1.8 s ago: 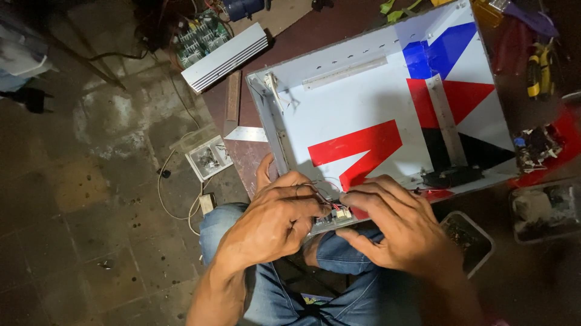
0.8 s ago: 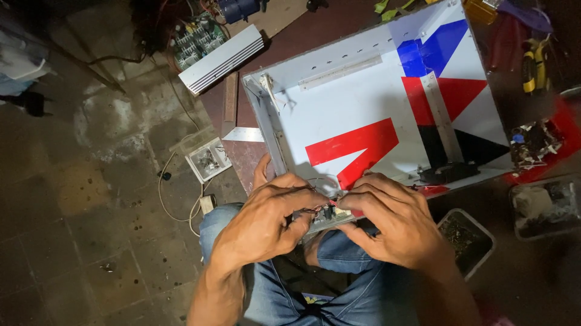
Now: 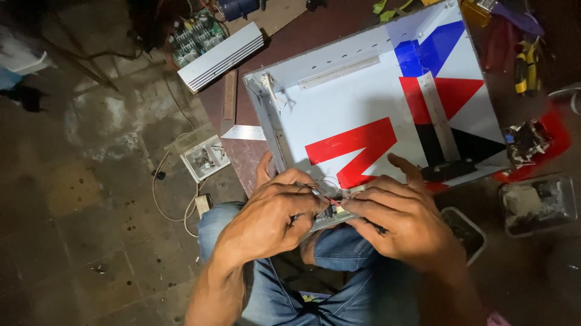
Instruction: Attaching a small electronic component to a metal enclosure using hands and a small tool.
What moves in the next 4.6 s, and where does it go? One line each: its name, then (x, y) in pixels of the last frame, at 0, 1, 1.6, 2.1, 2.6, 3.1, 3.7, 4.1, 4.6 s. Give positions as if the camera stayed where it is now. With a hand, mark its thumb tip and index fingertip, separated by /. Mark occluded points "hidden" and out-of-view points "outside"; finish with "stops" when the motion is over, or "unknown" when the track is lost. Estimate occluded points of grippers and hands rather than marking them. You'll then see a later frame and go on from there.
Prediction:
white metal enclosure with red and blue markings: (372, 115) (371, 116) (370, 119) (374, 122) (373, 126) (386, 142) stops
small electronic component with wires: (331, 210) (330, 211) (330, 215) (328, 218) (326, 219) (330, 227) stops
left hand: (307, 216)/(324, 212) (307, 218)/(327, 205) (307, 219)/(334, 207) (309, 218)/(335, 211) (309, 221)/(332, 211) (315, 228)/(332, 225) (317, 233)/(331, 225) (316, 233)/(333, 223) (314, 228)/(329, 221)
right hand: (347, 216)/(343, 205) (352, 212)/(336, 198) (341, 218)/(336, 205) (342, 219)/(341, 214) (351, 216)/(343, 216) (351, 233)/(346, 228) (354, 231)/(353, 222) (354, 236)/(349, 230) (349, 235)/(347, 223)

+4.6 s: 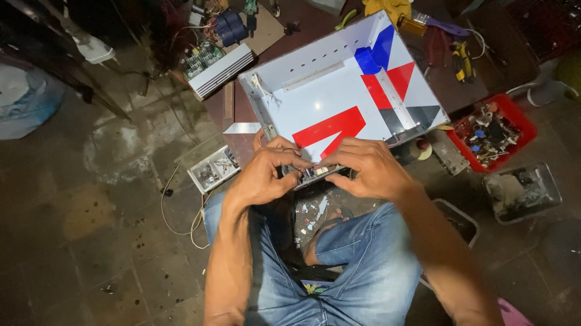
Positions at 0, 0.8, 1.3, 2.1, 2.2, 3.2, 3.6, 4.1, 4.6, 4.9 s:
white metal enclosure with red and blue markings: (340, 100) (337, 94) (338, 96) (336, 100) (336, 99) (335, 101) (337, 98) (347, 101) (363, 101) (362, 103)
small electronic component with wires: (312, 172) (307, 170) (308, 172) (306, 173) (306, 174) (301, 173) (307, 174) (317, 171) (328, 168) (334, 165)
left hand: (298, 176)/(309, 168) (298, 172)/(308, 165) (297, 176)/(305, 169) (295, 177)/(305, 170) (295, 178)/(306, 168) (282, 164)/(293, 143) (306, 185)/(302, 174) (320, 182)/(312, 180) (333, 185)/(327, 179) (332, 182)/(327, 176)
right hand: (326, 177)/(323, 168) (325, 175)/(322, 171) (322, 177)/(320, 172) (315, 178)/(324, 176) (315, 179)/(324, 177) (317, 179)/(319, 175) (316, 179)/(320, 175) (318, 180)/(328, 176) (332, 181)/(338, 170) (507, 83)/(505, 87)

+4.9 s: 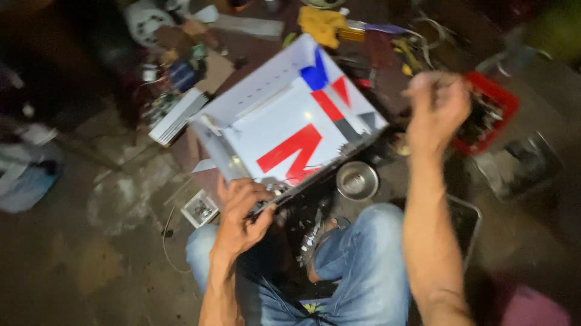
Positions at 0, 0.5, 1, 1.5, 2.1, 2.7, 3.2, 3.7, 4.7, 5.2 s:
white metal enclosure with red and blue markings: (289, 125) (271, 116) (268, 115) (269, 118) (261, 113) (257, 108) (259, 111) (268, 117) (280, 125) (281, 127)
small electronic component with wires: (276, 188) (263, 187) (262, 184) (264, 189) (257, 184) (253, 178) (254, 176) (258, 182) (266, 191) (268, 192)
small metal hand tool: hidden hidden (383, 79) (344, 137) (291, 217) (291, 218) (288, 218) (281, 218) stops
left hand: (275, 205)/(271, 199) (261, 198)/(261, 195) (258, 196)/(260, 194) (263, 200)/(261, 198) (252, 194)/(255, 192) (236, 185)/(252, 186) (239, 181)/(252, 182) (243, 189)/(253, 182) (263, 205)/(259, 207) (265, 206)/(262, 206)
right hand: (422, 78)/(423, 82) (370, 72)/(378, 77) (387, 69)/(388, 68) (388, 210)/(395, 215) (285, 219)/(285, 204) (285, 219)/(285, 205) (283, 218)/(284, 204) (273, 217)/(274, 202) (277, 210)/(274, 203) (277, 208)/(273, 202)

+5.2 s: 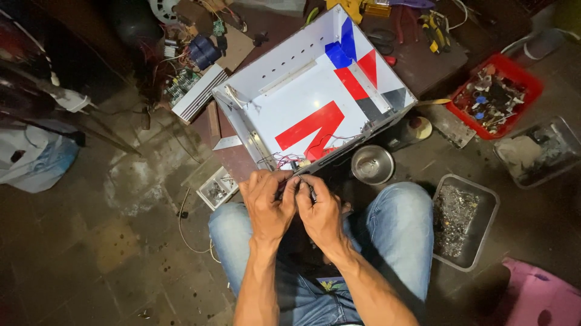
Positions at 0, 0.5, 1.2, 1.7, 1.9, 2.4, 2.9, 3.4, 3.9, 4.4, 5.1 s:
white metal enclosure with red and blue markings: (313, 98) (312, 97) (307, 98) (307, 97) (307, 96) (308, 96) (307, 97) (304, 93) stops
small electronic component with wires: (299, 164) (299, 162) (293, 163) (294, 161) (293, 160) (295, 161) (299, 161) (291, 156) stops
small metal hand tool: (308, 190) (305, 189) (297, 179) (297, 177) (298, 177) (298, 175) (306, 183) (299, 180) hidden hidden (304, 184)
left hand: (295, 178)/(292, 178) (293, 175)/(292, 178) (282, 179)/(290, 177) (280, 179)/(288, 176) (280, 178)/(288, 176) (281, 178)/(287, 175) (286, 180)/(293, 172) (280, 171)/(288, 168) (276, 175)/(288, 171) (277, 188)/(290, 171) (276, 188)/(289, 174)
right hand: (303, 183)/(299, 177) (302, 184)/(300, 180) (302, 178)/(297, 183) (300, 178)/(295, 182) (300, 177)/(296, 180) (299, 176)/(294, 180) (299, 181)/(303, 177) (296, 175)/(298, 185) (297, 182)/(302, 182) (292, 175)/(299, 181) (297, 171)/(294, 179)

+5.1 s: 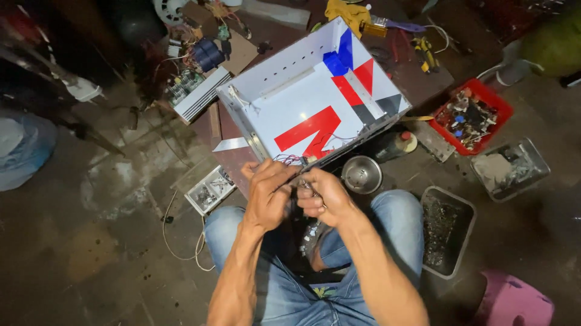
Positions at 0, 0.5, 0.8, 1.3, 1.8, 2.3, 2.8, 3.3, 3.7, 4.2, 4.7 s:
white metal enclosure with red and blue markings: (312, 102) (315, 101) (310, 99) (311, 100) (311, 95) (311, 101) (312, 101) (309, 107) (307, 109) (298, 112) (296, 101)
small electronic component with wires: (305, 160) (306, 159) (306, 157) (309, 158) (309, 154) (309, 159) (313, 158) (295, 150) (295, 150) (265, 156) hidden
small metal hand tool: (309, 187) (306, 182) (304, 178) (312, 177) (320, 176) (322, 188) (323, 182) hidden hidden hidden hidden
left hand: (289, 189)/(301, 175) (297, 177)/(300, 167) (298, 177)/(299, 168) (302, 176)/(302, 169) (306, 173)/(305, 166) (301, 179)/(300, 172) (307, 178)/(306, 176) (285, 165)/(282, 165) (247, 160)/(245, 152) (244, 124)/(243, 125) (238, 126)/(231, 119)
right hand: (302, 175)/(299, 183) (308, 174)/(310, 190) (307, 184)/(302, 183) (311, 178)/(308, 181) (311, 176)/(309, 174) (308, 185)/(311, 188) (327, 184)/(329, 196) (430, 114)/(428, 110) (429, 104)/(433, 98) (407, 299)/(400, 303) (398, 282)/(393, 285)

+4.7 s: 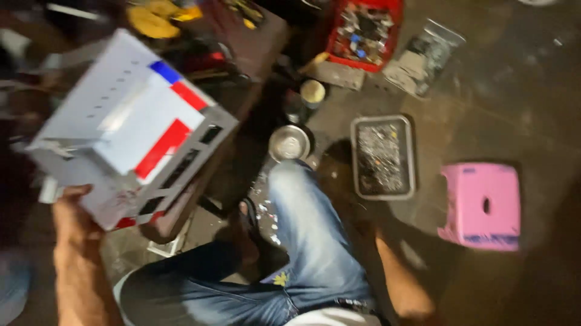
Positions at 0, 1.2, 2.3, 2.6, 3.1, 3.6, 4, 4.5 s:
white metal enclosure with red and blue markings: (132, 134) (67, 179) (71, 160) (62, 162) (62, 156) (59, 156) (69, 147) (63, 147)
small electronic component with wires: hidden (107, 241) (116, 204) (116, 204) (114, 197) (110, 196) (120, 192) (115, 194)
green-handled scissors: hidden (205, 157) (188, 199) (169, 204) (167, 200) (165, 200) (174, 198) (166, 201)
left hand: (88, 190)/(83, 185) (62, 243)/(90, 232) (60, 204)/(84, 207) (85, 232)/(78, 230) (121, 212)/(121, 216) (118, 214)/(117, 212) (126, 212)/(128, 207) (122, 213)/(127, 209)
right hand: (375, 221)/(373, 225) (204, 158)/(208, 150) (190, 207)/(196, 203) (174, 206)/(176, 210) (172, 203)/(176, 205) (169, 203)/(172, 202) (172, 202)/(179, 206) (170, 204)/(178, 202)

